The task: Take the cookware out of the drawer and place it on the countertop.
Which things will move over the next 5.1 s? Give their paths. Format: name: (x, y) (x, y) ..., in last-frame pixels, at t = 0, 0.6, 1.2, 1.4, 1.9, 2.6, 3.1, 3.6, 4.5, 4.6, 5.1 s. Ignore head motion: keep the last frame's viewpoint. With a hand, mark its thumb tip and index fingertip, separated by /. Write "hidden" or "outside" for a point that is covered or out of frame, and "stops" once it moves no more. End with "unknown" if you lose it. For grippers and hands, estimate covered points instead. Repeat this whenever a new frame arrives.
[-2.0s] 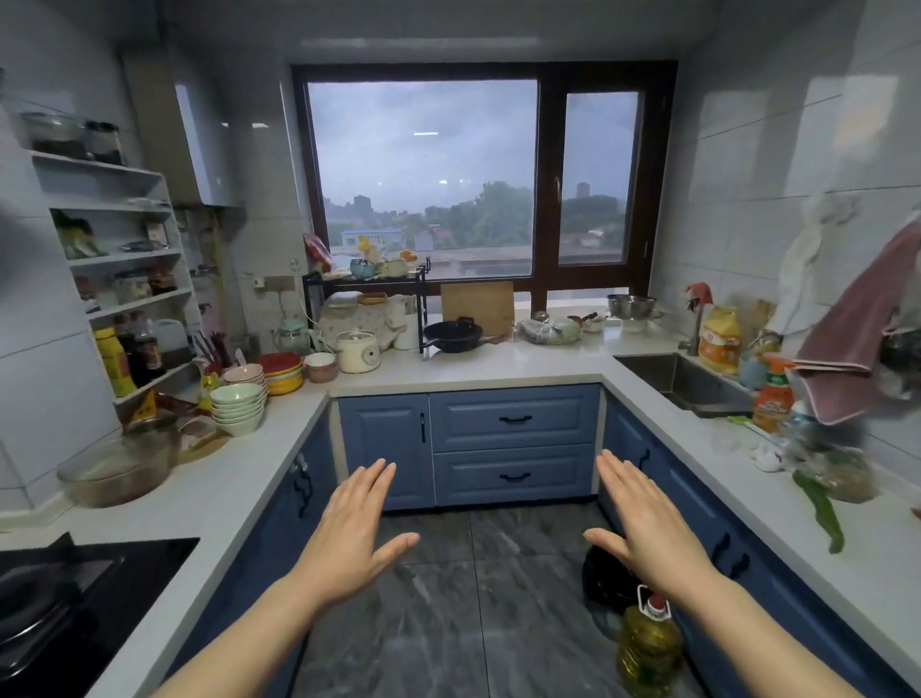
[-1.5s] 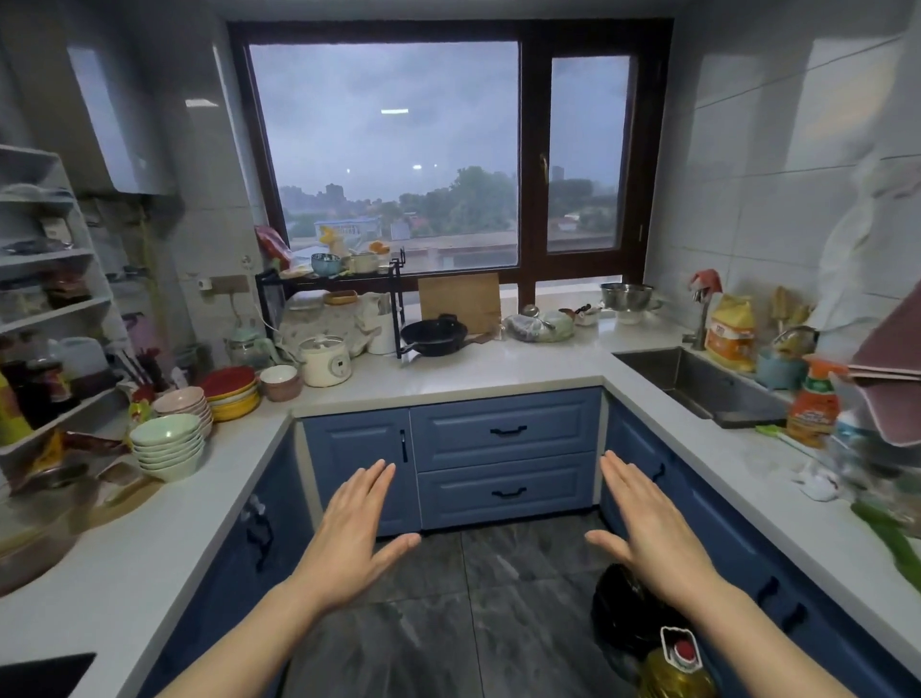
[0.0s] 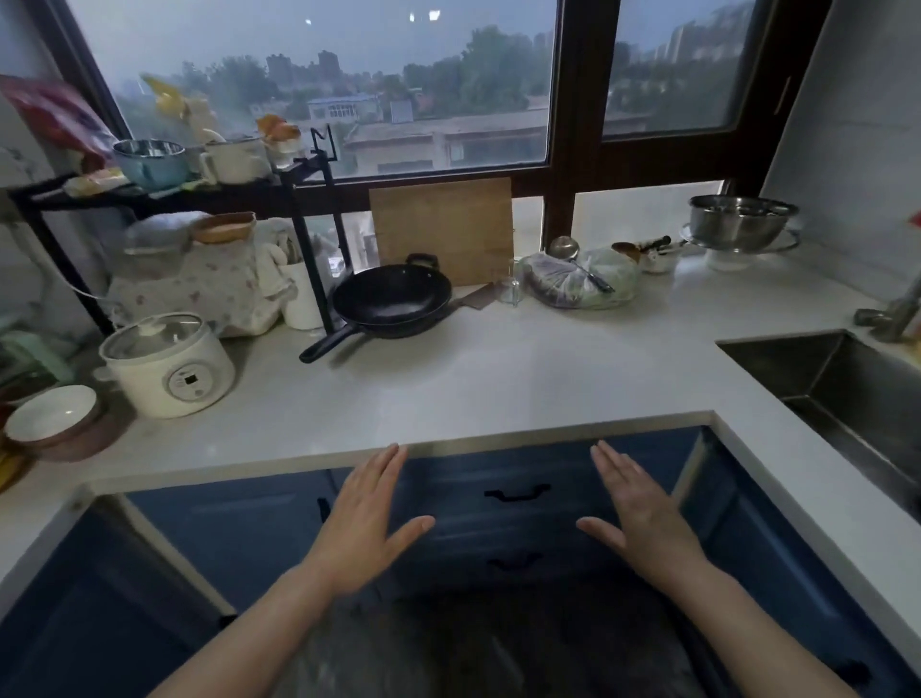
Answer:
wide blue drawer with black handle and wire rack: (518, 494) (518, 494) (518, 494) (516, 492) (520, 508) (529, 548) (552, 586) (607, 592) (694, 601) stops
left hand: (430, 516)/(402, 441) (463, 487)/(440, 436) (449, 506)/(427, 461) (451, 506)/(431, 460) (455, 510)/(430, 469) (449, 548)/(423, 506) (458, 594)/(439, 543) unknown
right hand: (577, 513)/(601, 438) (540, 501)/(552, 450) (508, 535)/(519, 509) (502, 534)/(512, 515) (504, 535)/(514, 506) (537, 553)/(539, 523) (611, 528)/(622, 500) unknown

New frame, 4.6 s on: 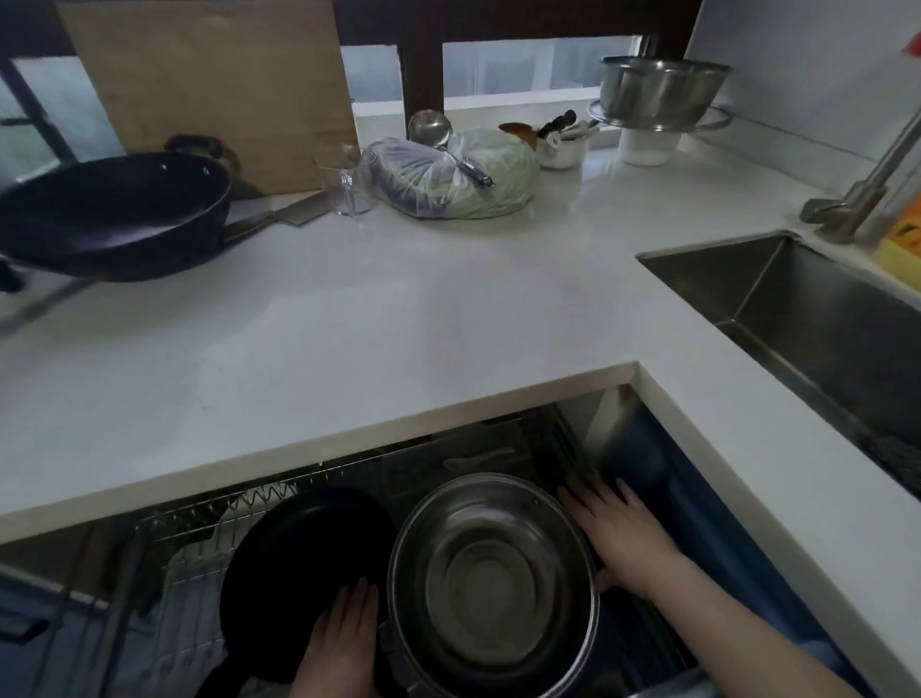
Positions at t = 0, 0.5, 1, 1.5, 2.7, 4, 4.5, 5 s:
stainless steel basin with two black handles: (492, 586) (492, 586) (481, 574) (442, 582) (416, 458) (498, 283) stops
left hand: (389, 689)/(366, 629) (406, 665)/(379, 552) (415, 638)/(387, 513) (339, 660)/(340, 499) (220, 558)/(273, 340) (396, 330)/(378, 238) (285, 601)/(269, 425) outside/(165, 594)
right hand: (584, 572)/(561, 479) (605, 565)/(544, 470) (580, 600)/(532, 481) (565, 608)/(524, 470) (612, 526)/(556, 325) (634, 286)/(604, 222) (601, 545)/(584, 391) (413, 642)/(402, 504)

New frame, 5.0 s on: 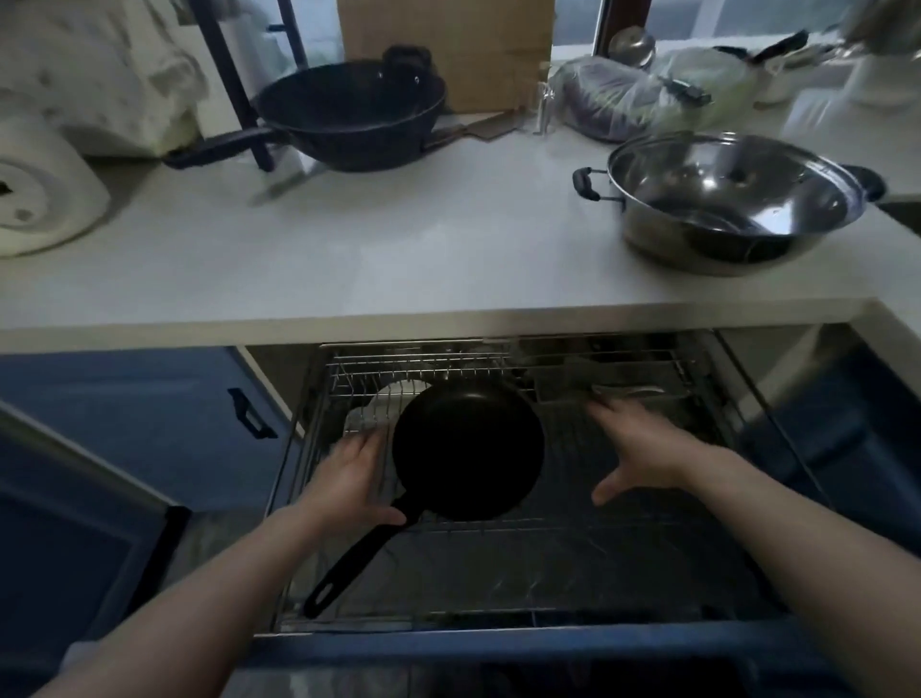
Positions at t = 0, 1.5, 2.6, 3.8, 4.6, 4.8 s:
small black frying pan: (468, 448) (470, 449) (557, 445) (422, 220) (433, 220) (434, 218)
left hand: (411, 512)/(382, 416) (431, 512)/(411, 421) (450, 507)/(461, 394) (334, 265)/(353, 179) (350, 257)/(362, 186) (353, 253)/(360, 188)
right hand: (589, 500)/(580, 392) (530, 494)/(514, 399) (667, 520)/(641, 396) (485, 257)/(486, 181) (484, 252)/(490, 181) (489, 256)/(495, 194)

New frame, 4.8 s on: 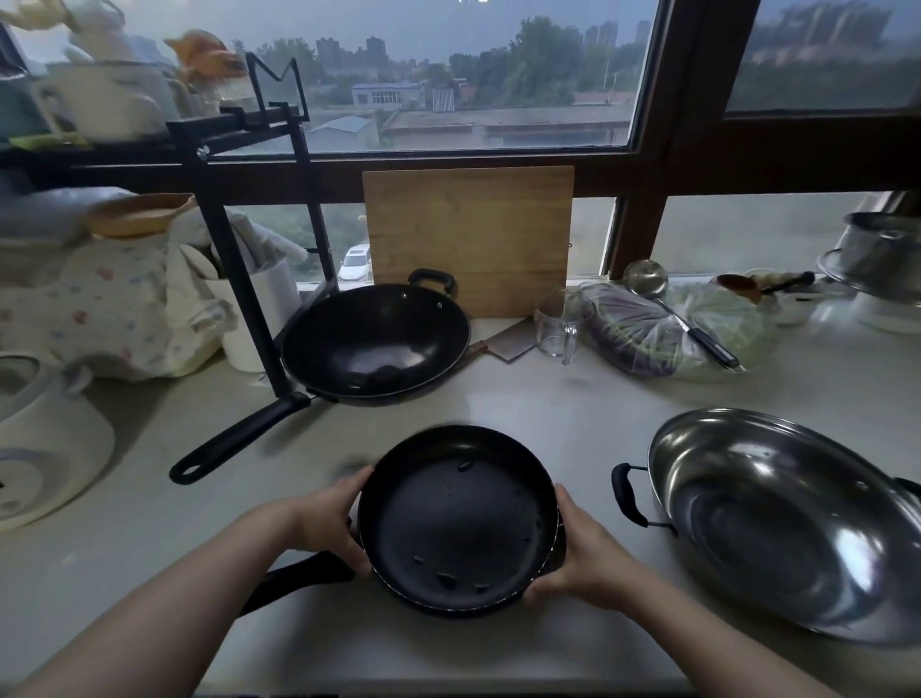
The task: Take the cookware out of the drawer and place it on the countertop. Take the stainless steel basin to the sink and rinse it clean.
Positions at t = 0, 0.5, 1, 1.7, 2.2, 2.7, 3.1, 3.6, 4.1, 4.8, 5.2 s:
left hand: (367, 568)/(379, 462) outside/(384, 534) outside outside outside outside outside outside/(374, 662) outside/(435, 684) (757, 586)/(650, 444) (751, 564)/(673, 434)
right hand: (525, 598)/(527, 498) outside/(604, 555) outside outside outside outside outside outside/(754, 683) outside outside outside/(880, 445)

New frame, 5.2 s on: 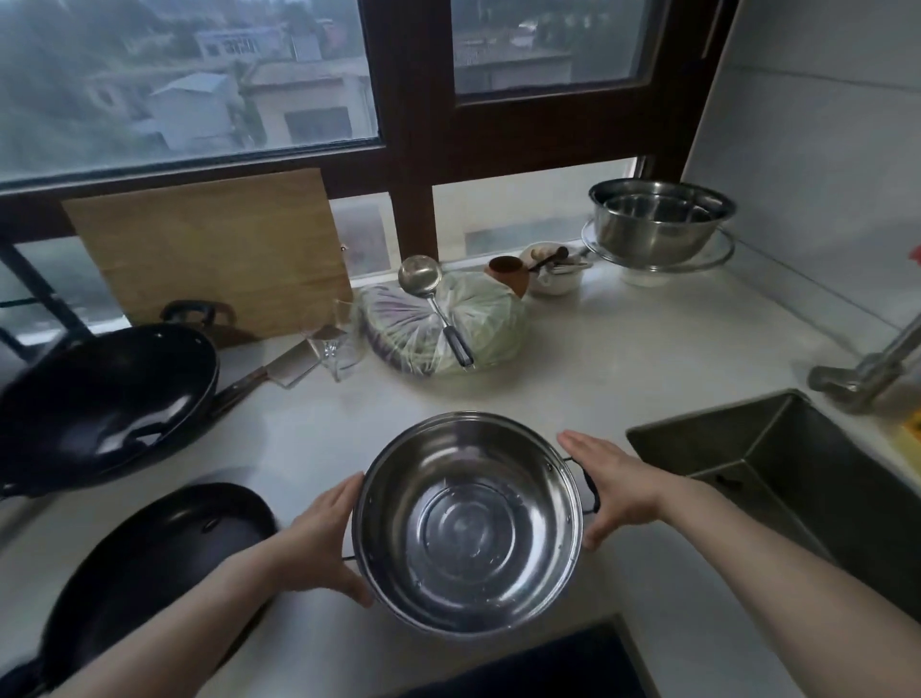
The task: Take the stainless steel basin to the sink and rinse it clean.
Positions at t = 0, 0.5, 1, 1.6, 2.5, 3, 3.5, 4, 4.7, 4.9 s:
stainless steel basin with two black handles: (468, 522) (468, 523) (648, 470) (920, 578) (794, 600) stops
left hand: (379, 601)/(374, 462) (377, 586)/(376, 451) (540, 481)/(570, 362) (773, 526)/(840, 439) (708, 546)/(782, 503) (804, 493)/(817, 460) (867, 382)/(842, 384) (847, 382)/(835, 388) (816, 439)/(804, 413) (732, 525)/(749, 468)
right hand: (575, 542)/(560, 427) (575, 560)/(553, 440) (766, 575)/(781, 434) outside outside outside (875, 690)/outside (887, 696)/outside (885, 696)/outside (866, 696)/outside

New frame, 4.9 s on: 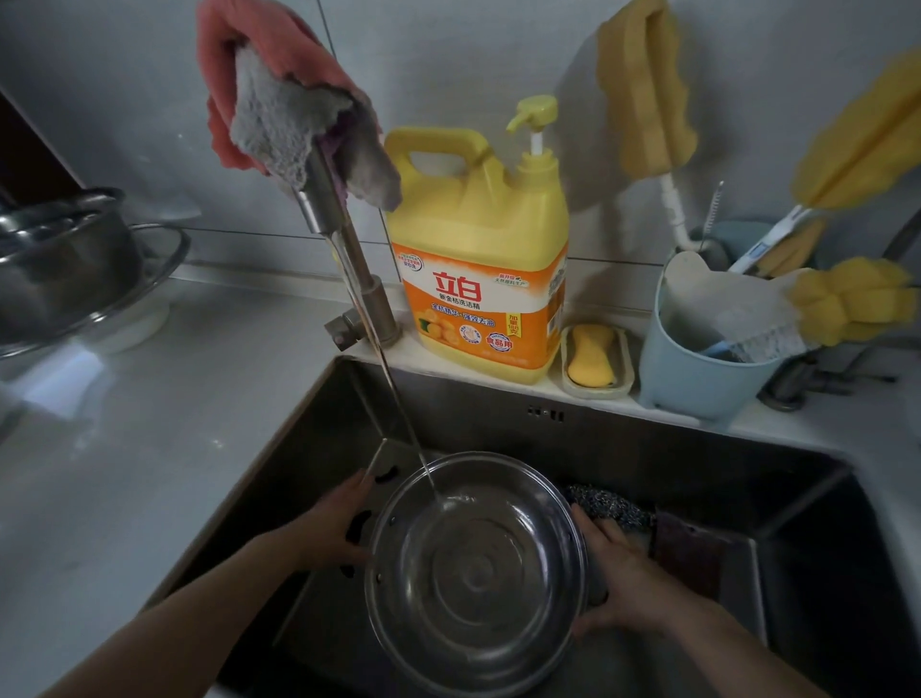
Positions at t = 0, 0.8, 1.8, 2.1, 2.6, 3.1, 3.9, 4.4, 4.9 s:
stainless steel basin with two black handles: (476, 573) (473, 563) (472, 567) (473, 565) (473, 563) (473, 559) (440, 436) (517, 478) (449, 539)
left hand: (383, 556)/(367, 466) (345, 329)/(347, 328) (349, 327)/(348, 327) (394, 540)/(405, 454) (374, 622)/(392, 489) (367, 611)/(379, 461) (333, 488)/(266, 369) (380, 538)/(388, 358) (244, 549)/(358, 408)
right hand: (561, 639)/(572, 495) (564, 630)/(573, 489) (562, 624)/(574, 492) (562, 633)/(570, 492) (564, 633)/(566, 489) (569, 640)/(575, 471) (610, 550)/(599, 359) (675, 577)/(663, 357) (647, 630)/(585, 433)

